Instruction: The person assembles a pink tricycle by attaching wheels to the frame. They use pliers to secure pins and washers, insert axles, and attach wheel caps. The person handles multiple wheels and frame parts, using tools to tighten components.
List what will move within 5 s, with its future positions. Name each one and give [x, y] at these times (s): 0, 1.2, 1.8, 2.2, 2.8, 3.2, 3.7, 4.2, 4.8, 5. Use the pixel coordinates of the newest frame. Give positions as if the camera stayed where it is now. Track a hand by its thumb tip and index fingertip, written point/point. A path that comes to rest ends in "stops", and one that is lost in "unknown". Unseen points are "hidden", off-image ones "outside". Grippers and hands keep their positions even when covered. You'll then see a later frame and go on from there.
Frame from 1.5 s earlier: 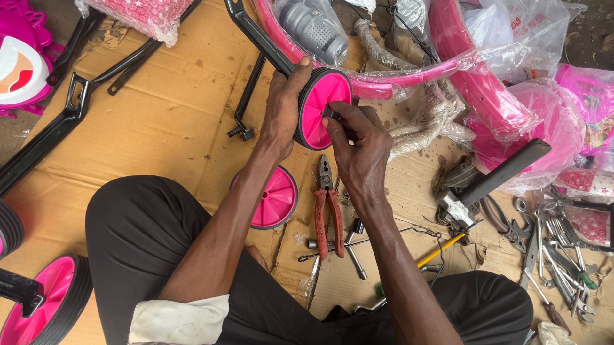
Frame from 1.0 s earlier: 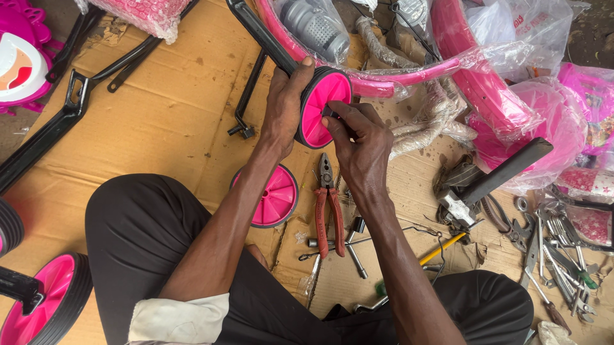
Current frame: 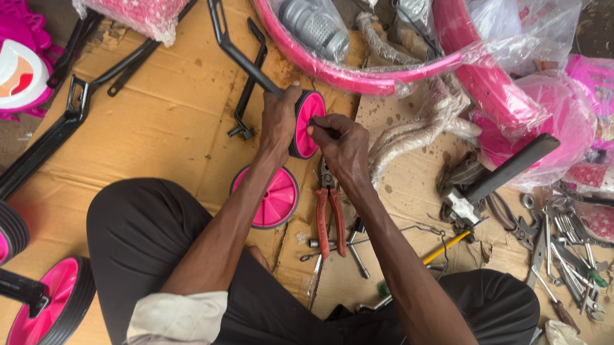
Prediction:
pink training wheel with black bracket: [304, 119] [301, 102] [307, 103] [308, 107] [307, 106] [307, 108] [303, 118] stops
small black wheel cap: [312, 124] [341, 116] [330, 115] [329, 113] [328, 112] [321, 115] [313, 125] stops
left hand: [296, 85]/[293, 95] [273, 68]/[293, 72] [281, 65]/[298, 73] [285, 71]/[294, 77] [289, 69]/[296, 72] [293, 75]/[297, 80] [296, 83]/[294, 97] [294, 83]/[291, 99] [289, 84]/[300, 98] [291, 81]/[301, 101]
right hand: [313, 130]/[315, 120] [348, 126]/[349, 108] [330, 126]/[335, 108] [329, 124]/[334, 109] [329, 123]/[330, 106] [324, 125]/[326, 108] [318, 131]/[317, 118] stops

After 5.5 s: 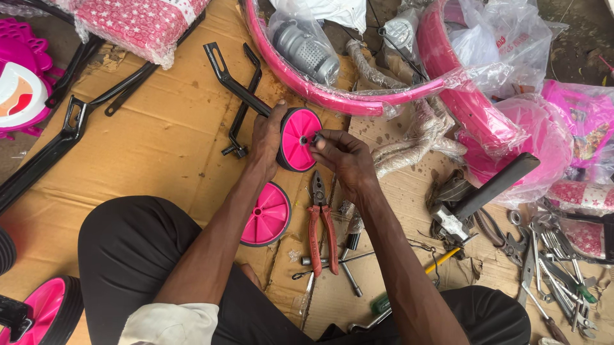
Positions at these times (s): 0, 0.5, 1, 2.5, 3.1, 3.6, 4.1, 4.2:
small black wheel cap: [317, 139] [313, 145] [312, 141] [306, 136] stops
left hand: [282, 101]/[291, 116] [282, 99]/[287, 112] [282, 100]/[283, 117] [279, 96]/[280, 117] [278, 95]/[277, 115] [278, 93]/[278, 115] [271, 96]/[271, 115] [274, 97]/[273, 116]
right hand: [321, 142]/[319, 135] [316, 148]/[315, 138] [316, 145]/[315, 138] [306, 136]/[308, 132] stops

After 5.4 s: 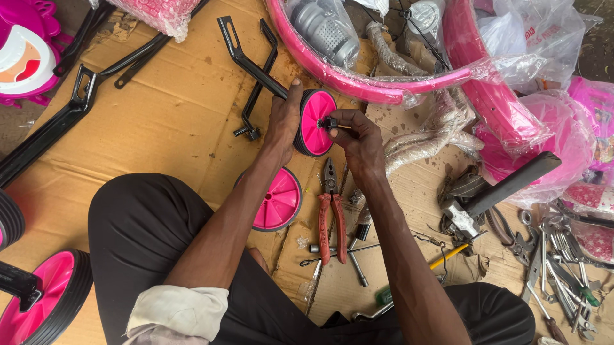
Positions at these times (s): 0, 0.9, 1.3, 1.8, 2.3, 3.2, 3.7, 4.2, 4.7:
pink training wheel with black bracket: [311, 118] [311, 116] [310, 118] [316, 118] [318, 118] [316, 114] [316, 113] [313, 124] [341, 108]
small black wheel cap: [329, 123] [324, 122] [322, 122] [322, 122] [322, 120] [324, 119] [336, 137] [309, 182] [317, 176]
left hand: [296, 81]/[298, 99] [296, 79]/[293, 94] [292, 76]/[299, 97] [310, 88]/[319, 103] [312, 92]/[305, 109] [314, 88]/[300, 108] [316, 81]/[306, 99] [308, 91]/[289, 114] [23, 168]/outside
right hand: [330, 135]/[330, 116] [328, 130]/[326, 113] [326, 131]/[324, 115] [330, 129]/[324, 113] [326, 124]/[325, 111] [325, 126]/[328, 115] [335, 144]/[336, 133] [314, 188]/[310, 174] [321, 182]/[319, 170]

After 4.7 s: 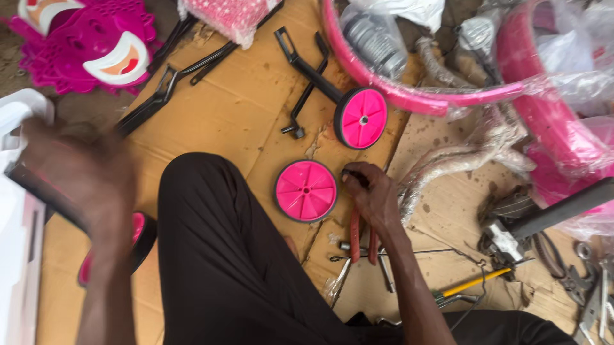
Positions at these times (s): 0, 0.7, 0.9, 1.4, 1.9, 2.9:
small black wheel cap: [346, 174] [398, 160] [379, 171] [360, 136] [353, 125] [347, 127]
pink training wheel with black bracket: [117, 246] [255, 153] [311, 150] [329, 133] [330, 128] [333, 128]
left hand: [110, 138]/[54, 126] [251, 123]/[269, 126] [310, 117]/[331, 116] [324, 84]/[339, 100] [328, 89]/[345, 95] [329, 75]/[345, 96]
right hand: [350, 180]/[349, 169] [401, 172]/[401, 154] [381, 181]/[383, 162] [361, 146]/[362, 127] [355, 136]/[357, 117] [349, 136]/[351, 114]

